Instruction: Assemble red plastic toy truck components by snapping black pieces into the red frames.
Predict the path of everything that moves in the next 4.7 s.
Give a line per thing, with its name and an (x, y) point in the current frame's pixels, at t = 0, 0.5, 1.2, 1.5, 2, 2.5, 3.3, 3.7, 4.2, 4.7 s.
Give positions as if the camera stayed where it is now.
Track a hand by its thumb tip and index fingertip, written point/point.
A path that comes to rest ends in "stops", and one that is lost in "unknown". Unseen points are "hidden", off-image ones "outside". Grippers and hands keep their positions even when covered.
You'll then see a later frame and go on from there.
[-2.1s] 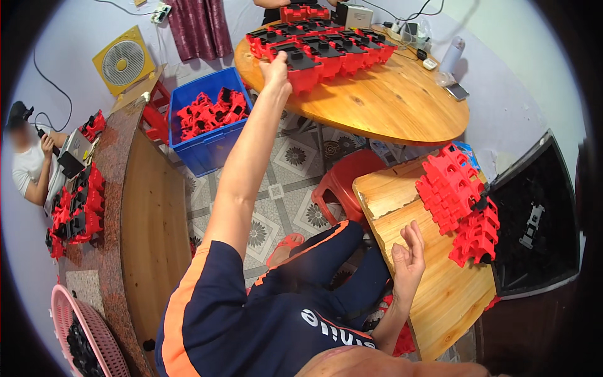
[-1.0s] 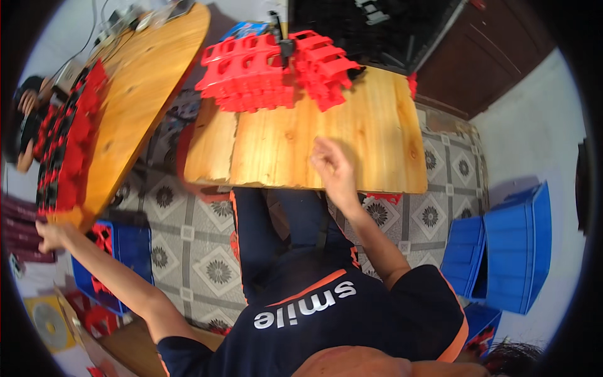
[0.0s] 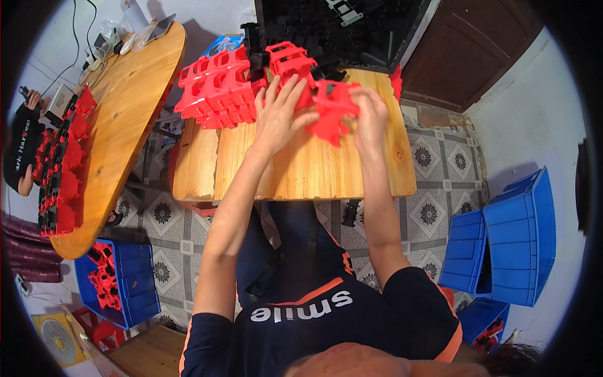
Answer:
red toy truck frame: (334, 109) (294, 188) (269, 206) (272, 208) (268, 213) (263, 213) (250, 196) (250, 203) (261, 201) (189, 170)
black toy truck chassis: hidden (328, 82) (348, 141) (336, 134) (319, 114) (325, 140) (261, 184) (252, 191) (261, 209) (185, 189)
left hand: (314, 115)/(300, 76) (281, 194)/(287, 167) (236, 204)/(255, 183) (245, 210)/(251, 183) (241, 216)/(246, 187) (231, 213)/(240, 190) (232, 202)/(225, 174) (225, 208)/(222, 174) (246, 192)/(235, 179) (221, 224)/(151, 193)
right hand: (360, 97)/(355, 92) (339, 60)/(341, 46) (357, 164)/(361, 148) (353, 125)/(355, 115) (327, 117)/(332, 105) (347, 121)/(348, 112) (276, 206)/(288, 192) (268, 210)/(275, 199) (245, 179)/(244, 158) (217, 218)/(210, 164)

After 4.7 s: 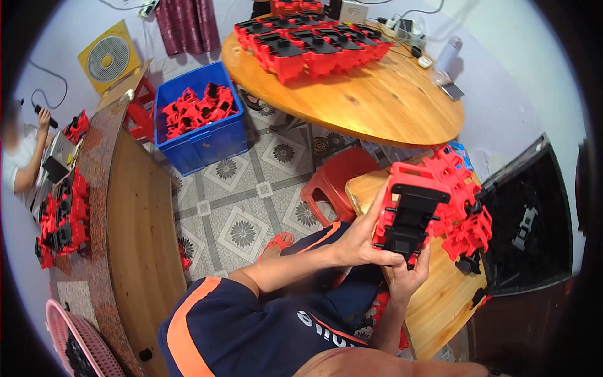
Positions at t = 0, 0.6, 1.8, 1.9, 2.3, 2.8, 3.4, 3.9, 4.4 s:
red toy truck frame: (410, 209) (199, 30) (238, 42) (232, 35) (240, 29) hidden hidden hidden hidden
black toy truck chassis: (410, 221) (199, 24) (237, 31) (232, 25) (240, 19) hidden hidden hidden hidden
red toy truck frame: (468, 233) (468, 233) (468, 233) (468, 233) (468, 233) (468, 233) (468, 233) (465, 238) (448, 262)
black toy truck chassis: hidden hidden hidden hidden hidden (483, 245) (468, 267) (482, 282) (482, 282)
left hand: (396, 262)/(386, 183) (200, 17)/(199, 22) (228, 26)/(228, 29) (225, 22)/(226, 25) (223, 12)/(220, 23) (297, 26)/(288, 6) (423, 272)/(434, 261) (482, 234)/(487, 226) (493, 238)/(500, 228)
right hand: (397, 255)/(423, 226) (397, 150)/(403, 139) (397, 156)/(406, 146) (396, 155)/(405, 145) (393, 157)/(402, 146) (371, 184)/(383, 171) (470, 270)/(476, 268) (473, 250)/(482, 246) (462, 277)/(469, 276)

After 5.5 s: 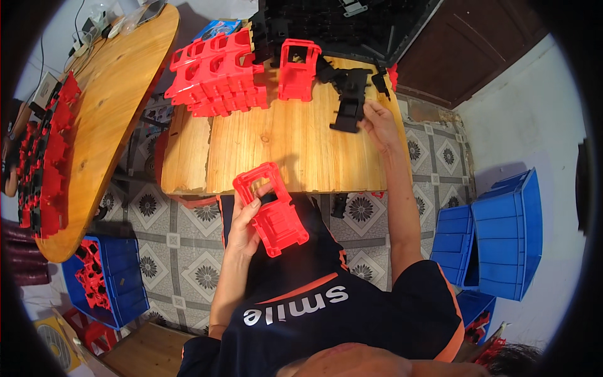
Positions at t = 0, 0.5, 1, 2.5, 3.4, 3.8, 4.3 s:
red toy truck frame: (269, 209) (253, 201) (245, 179) (263, 180) (221, 157) (41, 269) (36, 221)
black toy truck chassis: (350, 100) (326, 133) (268, 167) (264, 192) (216, 175) (43, 293) (30, 223)
left hand: (256, 200)/(252, 177) (224, 192)/(231, 175) (218, 191)/(199, 166) (233, 165)/(235, 156) (243, 196)/(158, 169) (43, 284)/(40, 292) (25, 216)/(30, 218)
right hand: (365, 104)/(358, 103) (322, 117)/(315, 111) (291, 184)/(301, 172) (245, 158)/(245, 147) (259, 174)/(246, 138) (238, 169)/(228, 140) (314, 181)/(309, 171)

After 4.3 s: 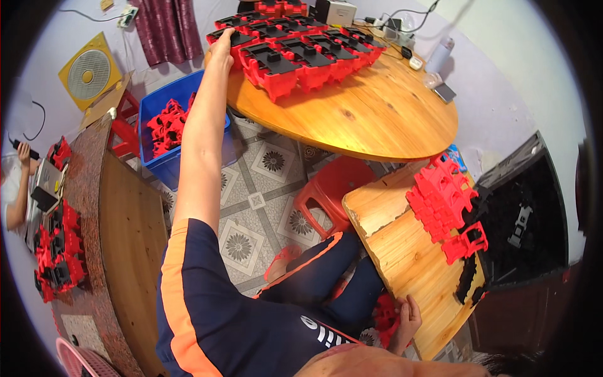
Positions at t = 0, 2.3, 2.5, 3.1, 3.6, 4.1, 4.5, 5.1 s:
red toy truck frame: (464, 243) (387, 256) (382, 260) (386, 268) (398, 239) (417, 206) (85, 156) hidden
black toy truck chassis: hidden (424, 269) (416, 270) (396, 275) (404, 246) (418, 221) (82, 148) hidden
left hand: (235, 29)/(229, 35) (406, 245)/(397, 225) (407, 251)/(395, 228) (409, 256)/(406, 236) (401, 215)/(401, 210) (413, 263)/(387, 188) (82, 140)/(79, 158) (101, 123)/(102, 128)
right hand: (406, 304)/(408, 296) (422, 290)/(423, 279) (411, 292)/(411, 280) (414, 255)/(419, 244) (430, 281)/(442, 237) (409, 257)/(433, 230) (391, 256)/(392, 241) (387, 276)/(393, 266)

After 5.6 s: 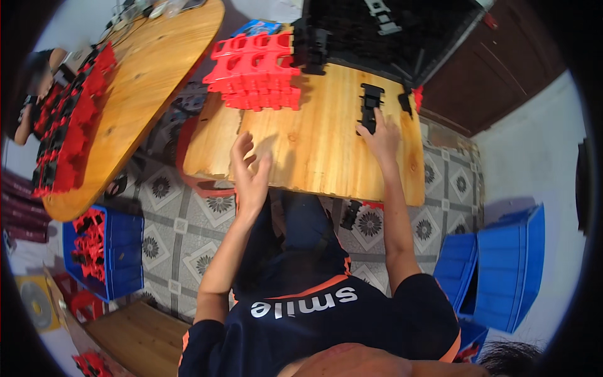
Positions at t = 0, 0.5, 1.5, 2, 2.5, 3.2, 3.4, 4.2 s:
red toy truck frame: (273, 61) (282, 74) (292, 157) (285, 166) (294, 175) (285, 169) (268, 173) (134, 189)
black toy truck chassis: (369, 108) (366, 110) (348, 131) (302, 159) (298, 173) (290, 174) (276, 179) (135, 188)
left hand: (270, 153)/(247, 134) (260, 92)/(247, 67) (264, 149)/(264, 139) (282, 153)/(265, 132) (291, 167)/(270, 132) (272, 141)/(269, 129) (255, 140)/(257, 132) (136, 180)/(118, 178)
right hand: (362, 127)/(379, 112) (296, 80)/(296, 73) (354, 147)/(355, 132) (312, 182)/(309, 165) (313, 152)/(329, 123) (286, 139)/(279, 124) (268, 134)/(262, 122) (172, 198)/(154, 155)

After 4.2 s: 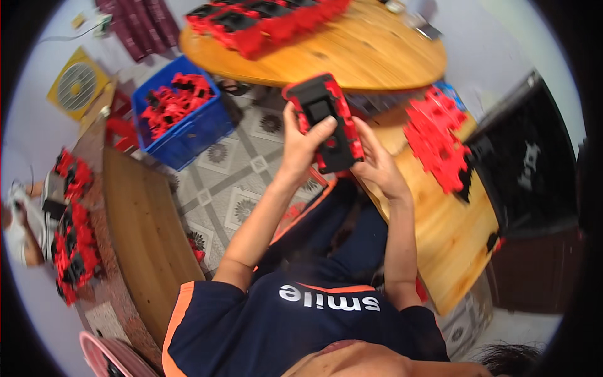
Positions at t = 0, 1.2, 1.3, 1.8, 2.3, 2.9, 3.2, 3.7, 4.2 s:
red toy truck frame: (323, 123) (383, 40) (370, 30) (376, 24) stops
black toy truck chassis: (322, 123) (384, 28) (371, 19) (380, 15) stops
red toy truck frame: (445, 158) (445, 158) (445, 158) (445, 158) (461, 195) (398, 191) (394, 161) (406, 199) (407, 205)
black toy truck chassis: (464, 181) (464, 181) (464, 181) (464, 181) (464, 181) (466, 197) (464, 221) (443, 220) (436, 206)
left hand: (332, 120)/(307, 99) (396, 37)/(372, 31) (380, 22)/(360, 21) (451, 113)/(441, 79) (452, 208)/(456, 158) (403, 194)/(393, 157) (397, 161)/(391, 128) (406, 212)/(406, 165) (412, 221)/(407, 166)
right hand: (354, 164)/(353, 119) (400, 201)/(398, 187) (400, 221)/(400, 207) (453, 193)/(465, 191) (450, 226)/(458, 223) (467, 188)/(465, 183) (467, 222)/(471, 217) (442, 221)/(455, 213) (425, 219)/(434, 228)

